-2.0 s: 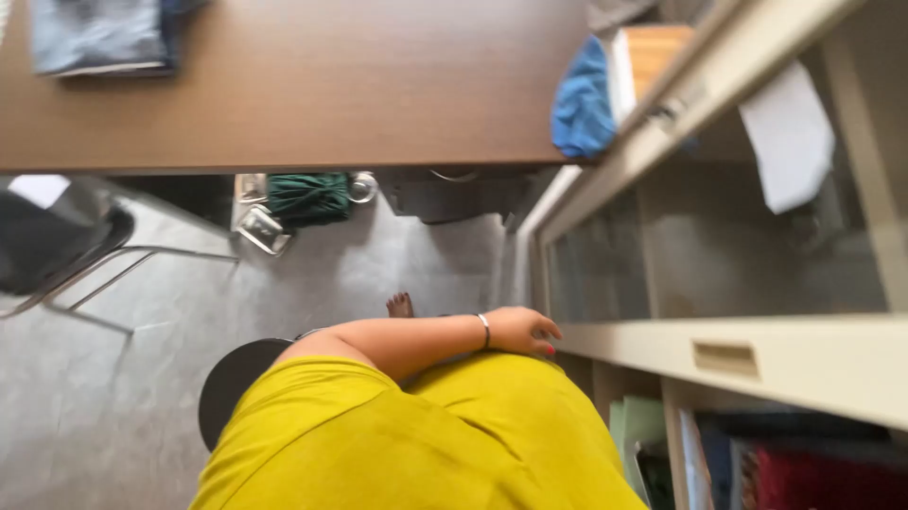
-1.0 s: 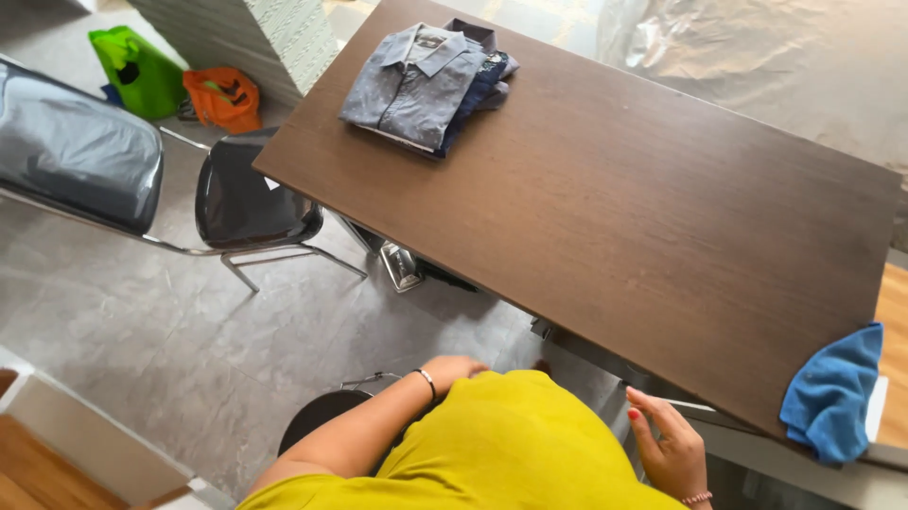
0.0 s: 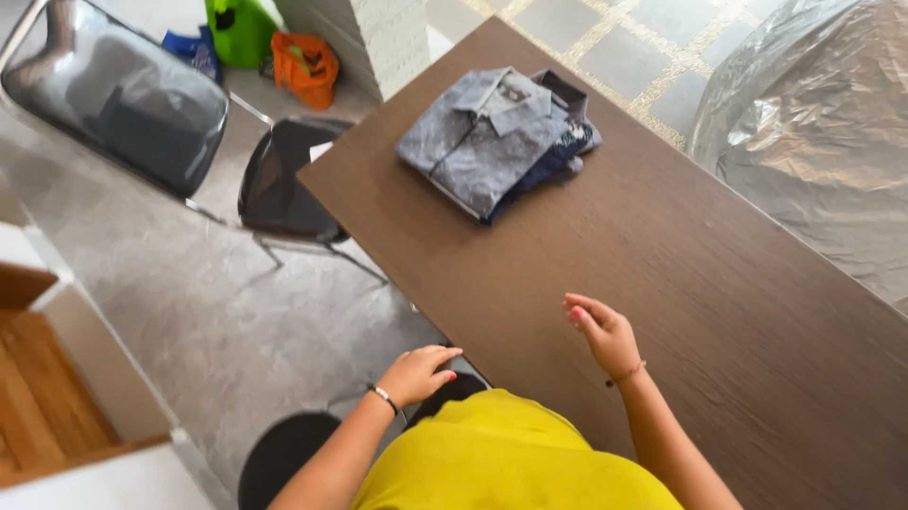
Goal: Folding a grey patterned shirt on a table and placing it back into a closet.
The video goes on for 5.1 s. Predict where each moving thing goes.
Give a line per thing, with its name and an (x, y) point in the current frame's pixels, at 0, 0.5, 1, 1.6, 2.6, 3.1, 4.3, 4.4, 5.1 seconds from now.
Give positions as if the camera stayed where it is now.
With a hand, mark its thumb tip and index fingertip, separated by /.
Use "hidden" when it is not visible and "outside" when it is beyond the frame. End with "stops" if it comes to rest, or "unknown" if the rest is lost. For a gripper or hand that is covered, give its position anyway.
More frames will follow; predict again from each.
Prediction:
grey patterned short-sleeve shirt: (480, 139) (480, 140) (457, 117) (432, 171) (691, 309) (791, 324) (670, 341) (670, 342) (695, 344)
left hand: (453, 373)/(460, 352) (388, 285)/(401, 269) (351, 187)/(363, 174) (354, 232)/(352, 229) (562, 226)/(560, 212) (622, 225)/(604, 207) (528, 342)/(525, 292) stops
right hand: (576, 310)/(568, 298) (536, 154)/(559, 160) (422, 188)/(404, 170) (515, 155)/(539, 158) (897, 393)/(891, 408) outside outside outside outside

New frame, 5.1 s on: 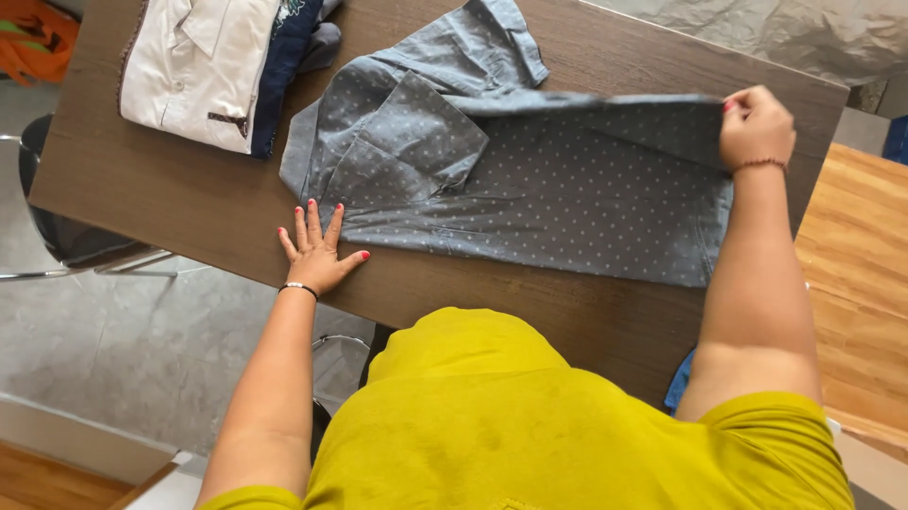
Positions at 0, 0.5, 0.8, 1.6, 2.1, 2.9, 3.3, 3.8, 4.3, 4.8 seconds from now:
grey patterned short-sleeve shirt: (511, 177) (512, 173) (513, 177) (467, 245) (459, 253) (484, 231) (489, 231) (491, 217) (497, 174) (495, 178)
left hand: (367, 254)/(341, 206) (348, 207)/(338, 195) (382, 158)/(358, 132) (277, 330)/(289, 337) (320, 303)/(316, 263) (347, 267)/(339, 228) (329, 179)/(325, 150) (416, 56)/(404, 49) (404, 9)/outside (382, 135)/(369, 89)
right hand: (735, 106)/(724, 106) (607, 199)/(606, 185) (623, 226)/(627, 208) (595, 379)/(596, 371) (489, 351)/(508, 320) (494, 301)/(506, 264) (661, 211)/(681, 180) (651, 147)/(642, 138) (642, 98)/(676, 65) (581, 181)/(603, 150)

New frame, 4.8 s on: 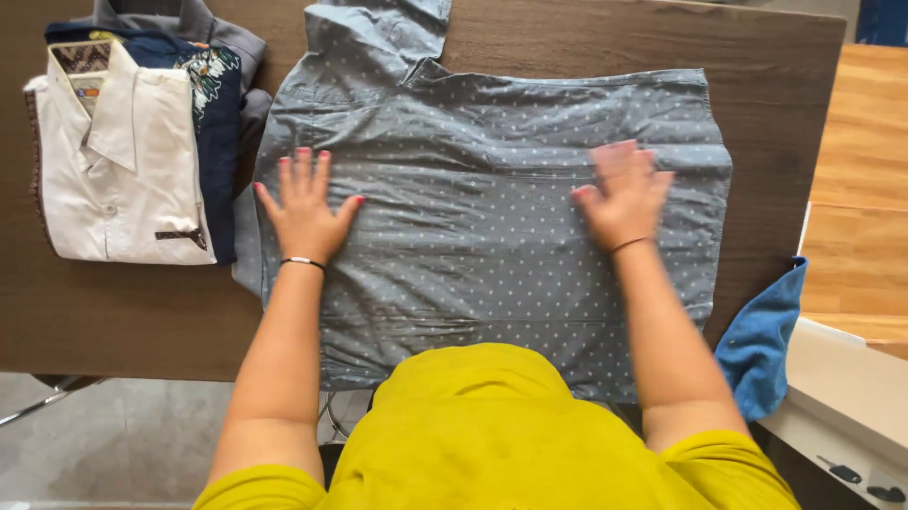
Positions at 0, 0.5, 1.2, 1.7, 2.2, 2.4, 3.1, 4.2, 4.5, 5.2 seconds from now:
grey patterned short-sleeve shirt: (490, 213) (497, 233) (496, 243) (493, 257) (486, 290) (482, 288) (486, 296) (489, 285) (491, 282) (484, 269)
left hand: (356, 200)/(327, 155) (415, 220)/(399, 175) (380, 315)/(359, 282) (405, 351)/(396, 314) (410, 399)/(408, 361) (344, 377)/(338, 344) (303, 372)/(289, 339) (304, 373)/(289, 340) (305, 372)/(291, 338) (373, 372)/(362, 332)
right hand: (580, 189)/(597, 152) (473, 208)/(476, 163) (567, 287)/(583, 249) (489, 366)/(491, 326) (422, 407)/(426, 364) (517, 389)/(534, 358) (619, 407)/(632, 388) (602, 376)/(601, 367) (601, 378)/(602, 368) (466, 381)/(471, 340)

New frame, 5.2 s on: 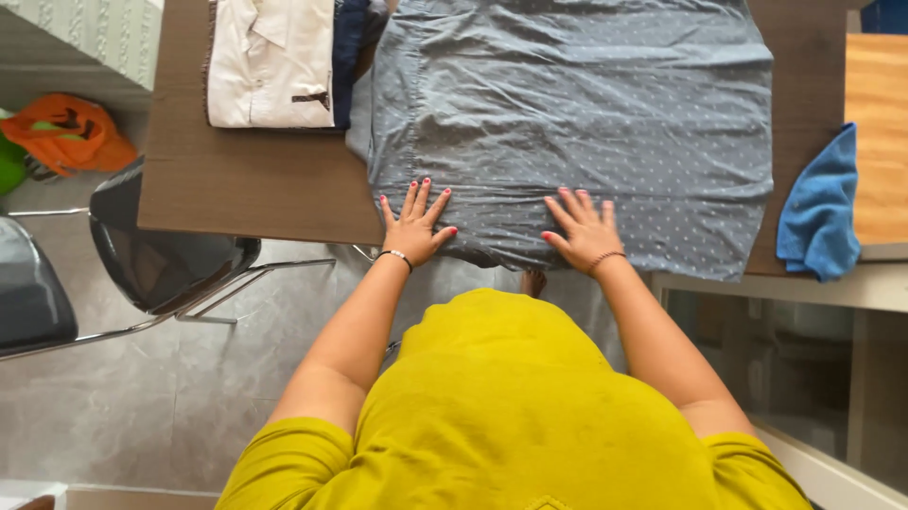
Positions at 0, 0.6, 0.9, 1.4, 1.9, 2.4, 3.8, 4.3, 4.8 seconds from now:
grey patterned short-sleeve shirt: (565, 113) (554, 128) (556, 136) (561, 126) (567, 120) (567, 125) (566, 130) (558, 146) (567, 151)
left hand: (456, 230)/(448, 194) (477, 179)/(466, 136) (471, 174)/(455, 137) (476, 176)/(452, 141) (475, 176)/(454, 138) (517, 220)/(515, 182) (460, 275)/(415, 254) (468, 286)/(446, 281) (418, 307)/(421, 302)
right hand: (544, 233)/(546, 200) (536, 194)/(541, 155) (675, 113)/(698, 84) (603, 50)/(611, 13) (545, 183)/(537, 144) (534, 213)/(546, 169) (730, 284)/(724, 259) (731, 275)/(723, 263) (757, 248)/(751, 245)

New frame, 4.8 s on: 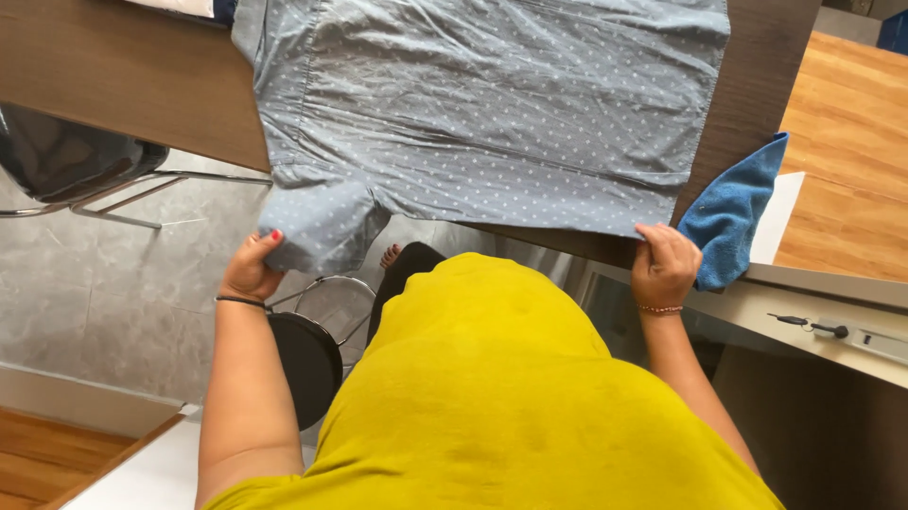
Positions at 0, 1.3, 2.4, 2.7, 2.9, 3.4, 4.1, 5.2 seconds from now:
grey patterned short-sleeve shirt: (482, 92) (497, 44) (474, 19) (495, 31) (489, 48) (506, 28) stops
blue cloth: (732, 217) (732, 217) (753, 184) hidden hidden hidden hidden hidden
left hand: (281, 232)/(286, 228) outside (327, 117)/(309, 77) (343, 117)/(320, 80) (340, 115)/(313, 76) (342, 116)/(318, 78) stops
right hand: (642, 234)/(637, 230) (644, 97)/(677, 58) (635, 134)/(682, 99) (681, 172)/(710, 151) (700, 188)/(704, 172) (682, 199)/(721, 184) (676, 191)/(723, 178) (673, 195)/(725, 175)

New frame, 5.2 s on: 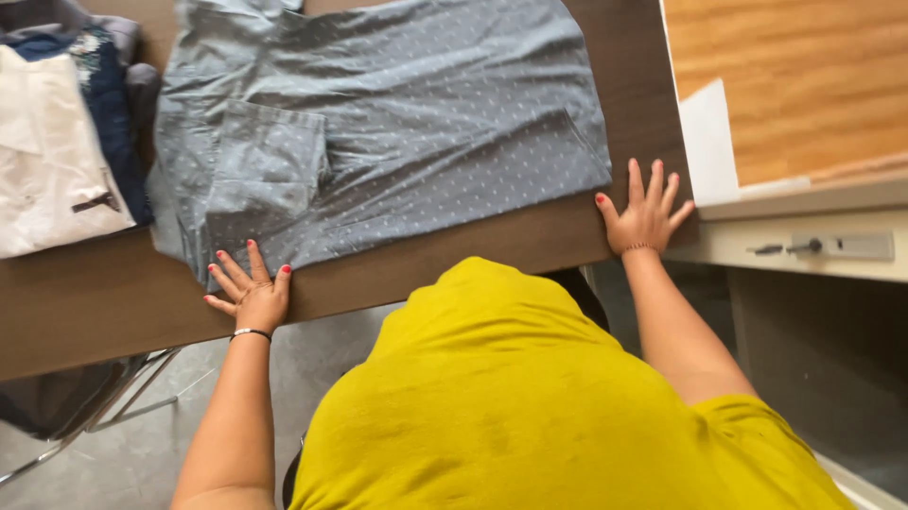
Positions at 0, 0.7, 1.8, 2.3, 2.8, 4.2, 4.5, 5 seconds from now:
left hand: (287, 268)/(250, 243) (289, 269)/(252, 244) (286, 270)/(249, 246) (285, 269)/(249, 245) (286, 270)/(250, 245) (370, 269)/(325, 236) (484, 272)/(462, 234) (477, 274)/(454, 235)
right hand: (599, 199)/(633, 163) (600, 201)/(633, 165) (597, 196)/(631, 164) (597, 195)/(631, 164) (598, 197)/(632, 163) (600, 201)/(636, 166) (592, 312)/(607, 286) (558, 318)/(566, 305)

